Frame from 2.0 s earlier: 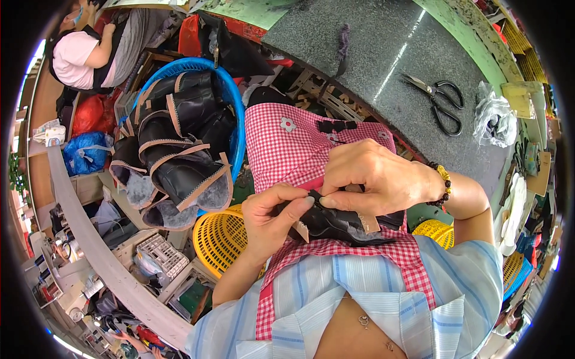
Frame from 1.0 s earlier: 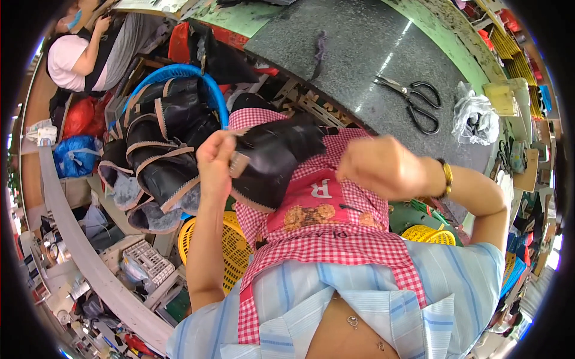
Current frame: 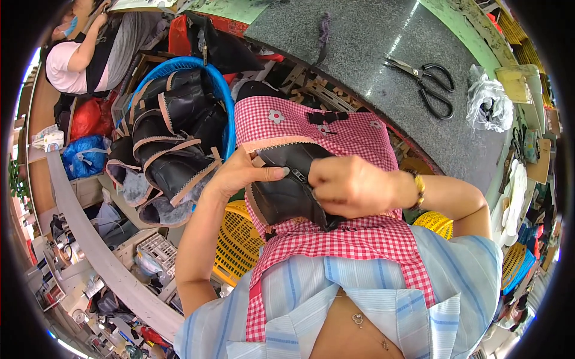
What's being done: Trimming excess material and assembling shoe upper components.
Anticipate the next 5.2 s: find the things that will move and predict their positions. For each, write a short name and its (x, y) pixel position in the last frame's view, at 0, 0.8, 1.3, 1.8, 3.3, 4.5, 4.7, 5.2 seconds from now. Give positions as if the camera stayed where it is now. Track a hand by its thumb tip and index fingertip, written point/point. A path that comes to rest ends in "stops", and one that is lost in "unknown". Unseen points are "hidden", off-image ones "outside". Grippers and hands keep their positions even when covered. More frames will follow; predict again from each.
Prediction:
black fur-lined boot upper with tan trim: (286, 186) (294, 189) (320, 186) (330, 198) (355, 203) (345, 206) (333, 195) (169, 177)
black-handled scissors: (424, 81) (424, 81) (424, 81) (424, 81) (425, 168) (401, 188) (401, 173) (415, 39)
left hand: (284, 174)/(291, 145) (299, 173)/(307, 139) (294, 165)/(311, 136) (297, 175)/(292, 166) (349, 166)/(352, 166) (355, 168)/(352, 168) (345, 143)/(337, 152) (151, 193)/(152, 210)
right hand: (325, 198)/(322, 190) (334, 193)/(332, 182) (330, 186)/(308, 123) (348, 203)/(347, 174) (431, 205)/(450, 168) (402, 198)/(412, 180) (412, 178)/(422, 163) (432, 53)/(430, 34)

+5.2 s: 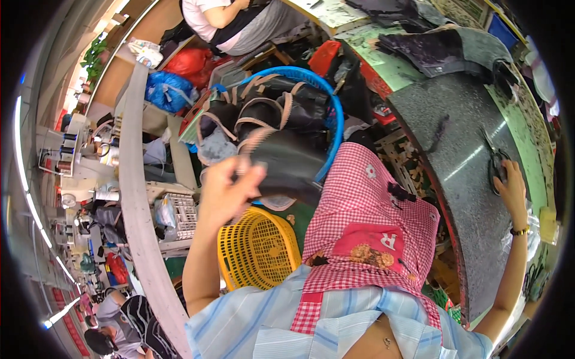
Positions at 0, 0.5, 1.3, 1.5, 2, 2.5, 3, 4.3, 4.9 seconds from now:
black fur-lined boot upper with tan trim: (283, 166) (218, 140) (218, 149) stops
black fur-lined boot upper with tan trim: (449, 49) (449, 49) (459, 70) (396, 193) (420, 240) (418, 253) (423, 252) (447, 254) (435, 250)
small dark zipper slider: hidden hidden hidden hidden hidden hidden (517, 225) (462, 240) (429, 227)
left hand: (261, 167)/(249, 180) (220, 127)/(221, 129) (334, 142)/(303, 97) (378, 166)/(373, 150) (401, 207)/(401, 197) (382, 233)/(383, 220) (408, 225)/(409, 218) (452, 241)/(449, 242) (421, 228)/(425, 224)
right hand: (502, 177)/(508, 161) (498, 179)/(504, 163) (431, 126)/(438, 128) (397, 234)/(401, 242) (408, 243)/(409, 259) (470, 232)/(466, 231) (517, 233)/(519, 234) (457, 251)/(466, 237) (428, 239)/(437, 216)

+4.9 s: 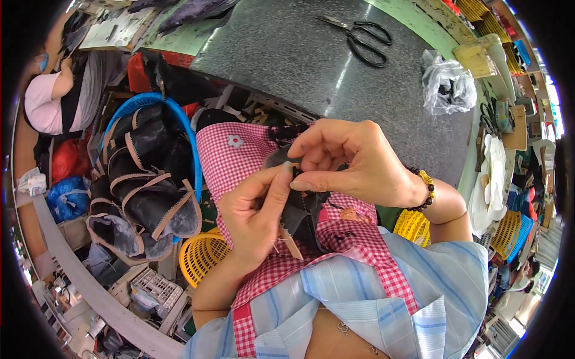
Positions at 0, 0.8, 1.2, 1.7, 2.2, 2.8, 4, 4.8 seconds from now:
black fur-lined boot upper with tan trim: (301, 208) (272, 207) (264, 205) (278, 207) (274, 203) (278, 212) (279, 213) (262, 218)
small dark zipper slider: (296, 171) (224, 210) hidden hidden hidden hidden hidden hidden
left hand: (288, 177)/(294, 168) (213, 202)/(222, 201) (261, 191)/(263, 192) (283, 191)/(282, 189) (226, 177)/(223, 180) (219, 188)/(223, 190) (228, 175)/(234, 185) (230, 162)/(230, 168)
right hand: (304, 185)/(298, 152) (311, 184)/(308, 166) (263, 173)/(264, 164) (280, 154)/(275, 141) (275, 192)/(273, 176) (259, 206)/(267, 192) (260, 199)/(265, 182) (271, 218)/(265, 209)

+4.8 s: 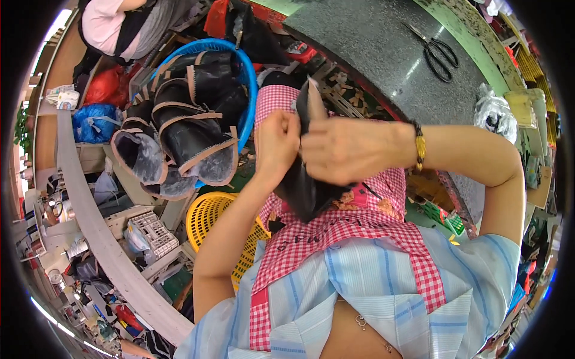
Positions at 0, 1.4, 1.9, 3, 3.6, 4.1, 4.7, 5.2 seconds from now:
black fur-lined boot upper with tan trim: (139, 153) (139, 153) (139, 153) (139, 153) (139, 153) (139, 153) (145, 154) (201, 235)
black-handled scissors: (433, 51) (380, 137) (386, 140) (386, 154) (442, 50) (442, 50) hidden hidden
black fur-lined boot upper with tan trim: (310, 175) (310, 172) (315, 177) (334, 175) (299, 148) (395, 20) (411, 14) (411, 14)
left hand: (294, 115)/(290, 122) (316, 151)/(314, 134) (329, 164)/(335, 133) (340, 181)/(366, 147) (270, 140)/(280, 123) (267, 14)/(252, 21) (140, 126)/(137, 131) (195, 216)/(186, 223)
right hand: (325, 173)/(322, 162) (378, 176)/(390, 136) (376, 165)/(394, 143) (384, 184)/(384, 177) (443, 95)/(440, 52) (476, 59)/(475, 37) (403, 10)/outside (190, 82)/(181, 70)

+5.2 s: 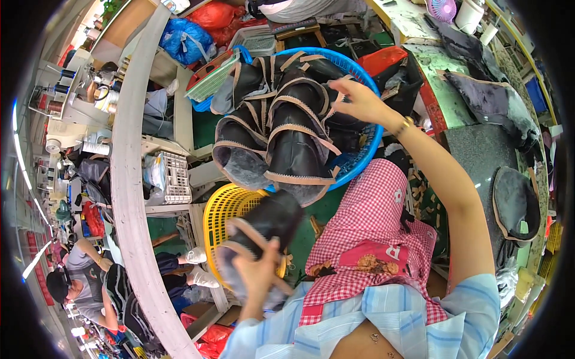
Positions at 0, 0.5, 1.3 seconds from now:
black fur-lined boot upper with tan trim: (258, 244) (279, 212) (231, 96)
nested stack of black boot uppers: (299, 135) (298, 127) (303, 87)
left hand: (273, 233)/(256, 230) (301, 190)/(292, 184) (254, 104)/(251, 96)
right hand: (339, 106)/(335, 86) (318, 91)/(315, 80) (349, 103)/(363, 102)

